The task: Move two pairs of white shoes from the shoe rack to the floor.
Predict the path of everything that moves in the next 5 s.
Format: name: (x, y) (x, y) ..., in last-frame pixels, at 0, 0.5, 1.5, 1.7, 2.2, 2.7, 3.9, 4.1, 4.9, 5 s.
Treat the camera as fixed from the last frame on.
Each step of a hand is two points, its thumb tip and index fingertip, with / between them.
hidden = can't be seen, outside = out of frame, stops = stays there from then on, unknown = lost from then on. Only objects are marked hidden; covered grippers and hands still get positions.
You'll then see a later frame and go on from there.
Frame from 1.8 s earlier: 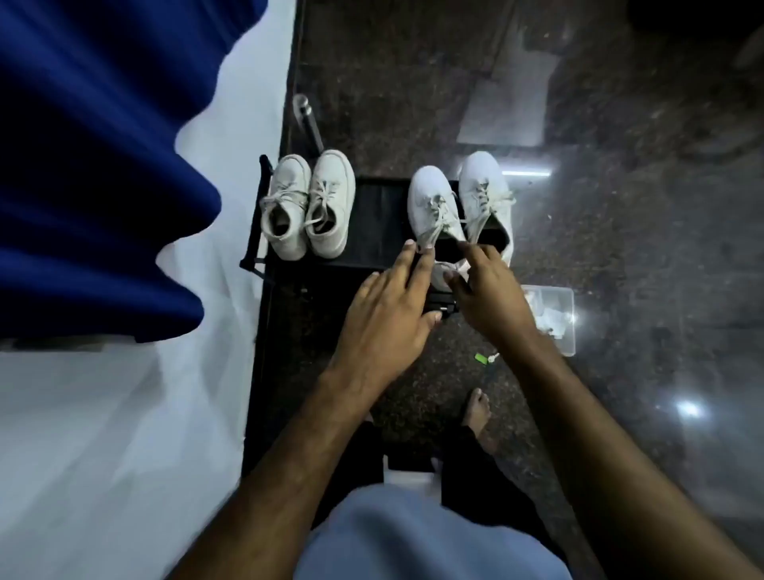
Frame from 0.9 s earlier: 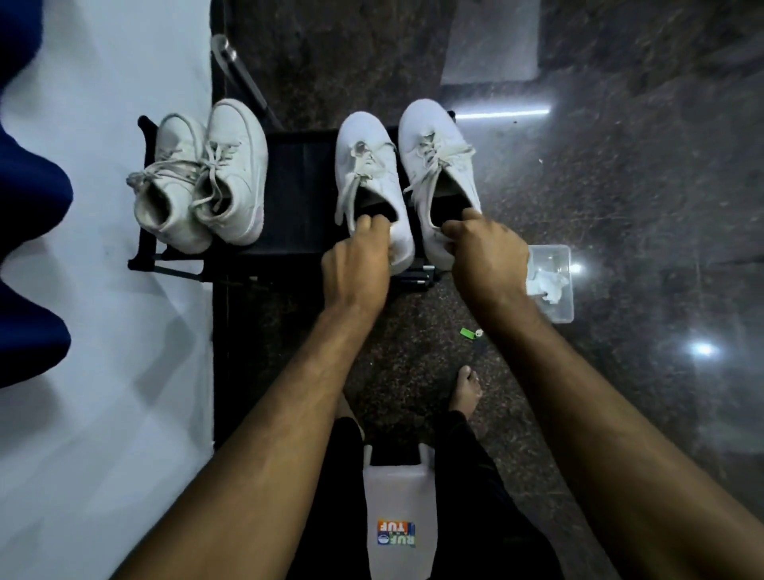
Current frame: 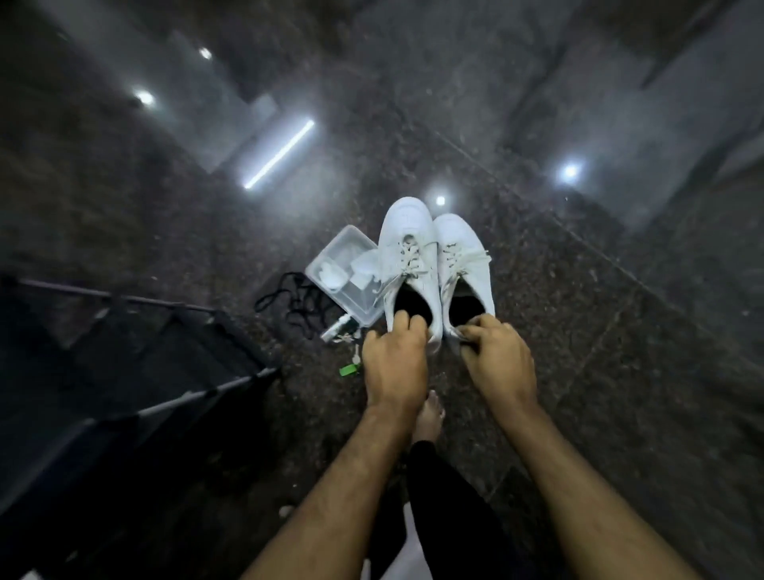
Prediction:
white canvas sneaker: (409, 269) (438, 305) (433, 312) stops
white canvas sneaker: (463, 275) (471, 324) (467, 319) stops
off-white lace-up sneaker: outside outside outside outside outside outside (302, 388) (326, 391) (330, 317) (330, 318)
off-white lace-up sneaker: outside outside outside outside outside outside (382, 324) (379, 346) (369, 281) (366, 282)
white shoelace: outside outside outside outside outside outside (381, 336) (377, 353) (362, 289) (360, 292)
left hand: (416, 354)/(420, 347) (436, 341)/(439, 338) (25, 415)/(23, 395) outside outside outside (347, 442)/(337, 439) (361, 422)/(352, 422) (350, 341)/(341, 344) (351, 342)/(341, 347)
right hand: (461, 345)/(456, 332) (462, 368)/(462, 366) (67, 389)/(89, 341) outside outside outside (409, 422)/(391, 405) (408, 417)/(389, 404) (391, 327)/(380, 326) (384, 332)/(374, 326)

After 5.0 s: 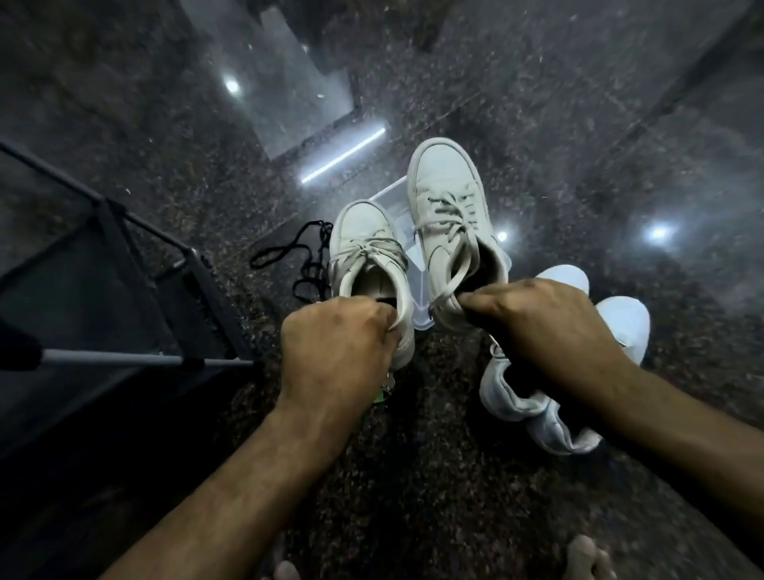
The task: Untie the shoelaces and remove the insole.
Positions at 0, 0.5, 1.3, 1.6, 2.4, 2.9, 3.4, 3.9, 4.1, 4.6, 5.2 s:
off-white lace-up sneaker: (370, 265) (363, 357) outside outside (366, 566) outside stops
off-white lace-up sneaker: (454, 227) (458, 382) outside outside (442, 570) outside stops
white shoelace: (450, 221) (455, 330) (437, 531) (439, 560) (433, 464) (435, 482) (433, 454) (434, 450) (435, 442) (435, 460) (462, 464)
left hand: (401, 333)/(377, 337) (387, 408)/(353, 411) outside/(380, 572) outside (382, 545)/(377, 518) (409, 504)/(403, 481) (419, 471)/(423, 466) (448, 474)/(438, 471) (459, 489)/(441, 467) (435, 482)/(427, 474) (448, 465)/(454, 460)
right hand: (486, 324)/(459, 311) (485, 406)/(496, 410) outside outside (460, 515)/(458, 492) (486, 481)/(476, 455) (470, 455)/(460, 441) (448, 447)/(459, 438) (454, 448)/(464, 437) (444, 458)/(449, 451) (485, 401)/(482, 424)

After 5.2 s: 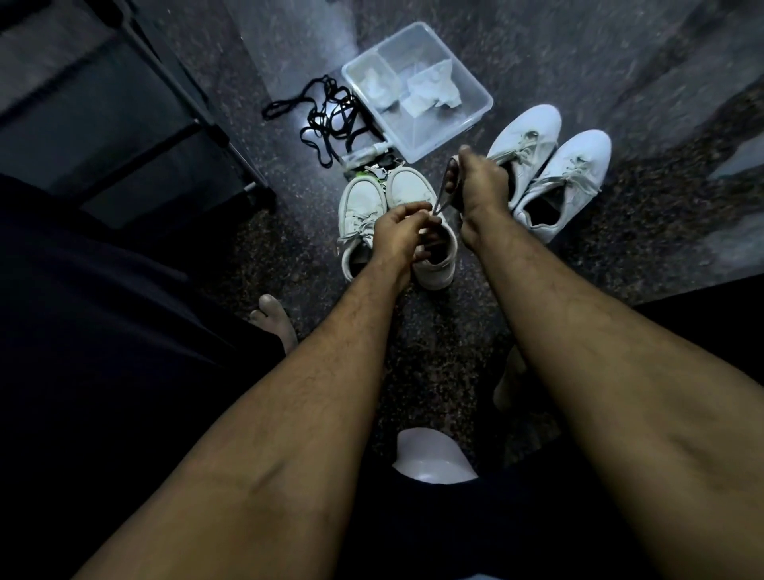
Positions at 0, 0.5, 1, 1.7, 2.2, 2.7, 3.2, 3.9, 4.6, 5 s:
white shoelace: (437, 209) (427, 214) (432, 176) (420, 212) (405, 210) (420, 216) (441, 197) (413, 229) (420, 157) (419, 229)
left hand: (427, 218)/(431, 209) (408, 204)/(420, 194) (438, 197)/(445, 172) (399, 164)/(405, 157) (356, 128)/(361, 133) (410, 216)/(406, 201) (440, 215)/(429, 204) (424, 186)/(427, 175) (328, 98)/(353, 97) (395, 186)/(383, 190)
right hand: (457, 157)/(452, 166) (428, 211)/(435, 203) (441, 120)/(435, 124) (424, 209)/(424, 215) (435, 239)/(425, 227) (425, 199)/(427, 196) (468, 59)/(469, 85) (417, 243)/(425, 237) (506, 96)/(476, 139) (458, 198)/(471, 191)

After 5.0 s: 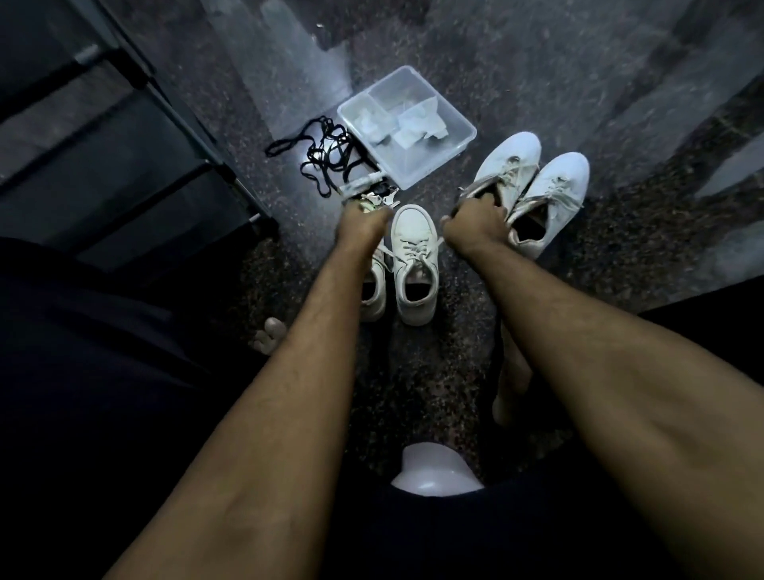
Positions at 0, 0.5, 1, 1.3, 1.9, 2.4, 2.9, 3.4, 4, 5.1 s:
off-white lace-up sneaker: (414, 263) (414, 263) (416, 251) (414, 251) (415, 249) (412, 258) (423, 238) (421, 248) stops
white tissue wipe: (420, 121) (420, 121) (420, 121) (420, 121) (420, 121) (420, 121) (420, 121) (420, 121) (416, 115) (425, 159)
left hand: (389, 211)/(378, 215) (417, 273)/(401, 259) (399, 260)/(387, 248) (402, 265)/(393, 256) (394, 264)/(390, 257) (403, 253)/(408, 243) (418, 225)/(412, 214) (428, 186)/(395, 212) (405, 160)/(404, 162) (413, 114)/(381, 128)
right hand: (448, 219)/(460, 213) (416, 267)/(435, 250) (436, 251)/(435, 244) (418, 269)/(428, 265) (424, 252)/(429, 246) (412, 247)/(424, 242) (431, 171)/(435, 177) (418, 173)/(420, 178) (410, 142)/(418, 135) (450, 133)/(440, 120)

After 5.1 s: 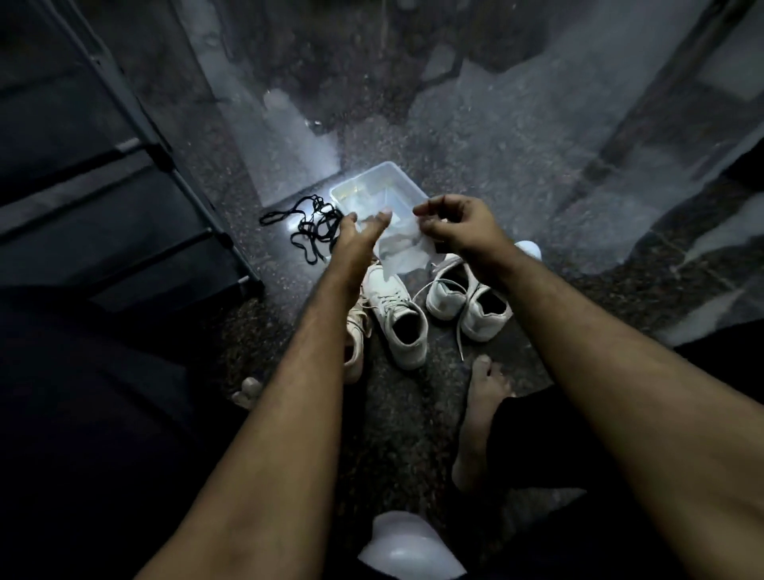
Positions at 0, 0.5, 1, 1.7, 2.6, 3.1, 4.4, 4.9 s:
white tissue wipe: (403, 243) (397, 211) (380, 234) (447, 283) (426, 334) (441, 295) (401, 256) (392, 221)
left hand: (394, 210)/(367, 215) (376, 192)/(380, 193) (341, 162)/(361, 186) (412, 311)/(405, 297) (393, 293)/(395, 297) (399, 289)/(398, 294) (388, 240)/(387, 245) (389, 223)/(382, 220)
right hand: (424, 225)/(416, 215) (442, 181)/(434, 171) (384, 229)/(384, 212) (451, 275)/(442, 268) (435, 347)/(425, 340) (427, 294)/(445, 303) (416, 253)/(413, 246) (404, 218)/(403, 219)

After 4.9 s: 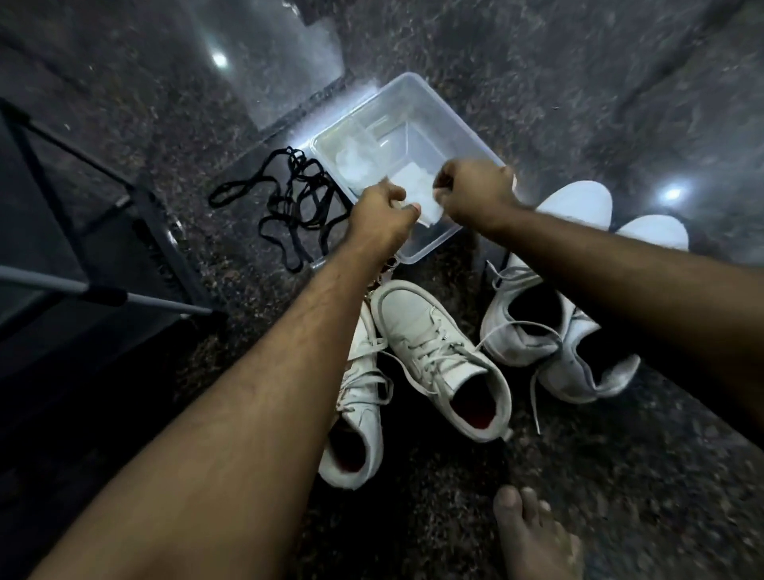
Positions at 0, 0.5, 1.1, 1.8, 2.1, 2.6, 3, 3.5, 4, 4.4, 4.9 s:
off-white lace-up sneaker: (442, 359) (442, 359) (434, 341) (438, 340) (438, 346) stops
white tissue wipe: (420, 197) (419, 221) stops
left hand: (416, 206)/(402, 195) (423, 284)/(425, 273) (440, 361)/(428, 361) (454, 358)/(428, 359) (451, 362)/(426, 362) stops
right hand: (441, 188)/(437, 187) (470, 288)/(469, 287) (445, 409)/(453, 402) (472, 401)/(472, 384) (486, 403)/(479, 384) (480, 392)/(480, 391) (467, 368)/(471, 366) (468, 375)/(476, 375) (485, 411)/(479, 397) (476, 391)/(479, 387) (477, 382)/(478, 384)

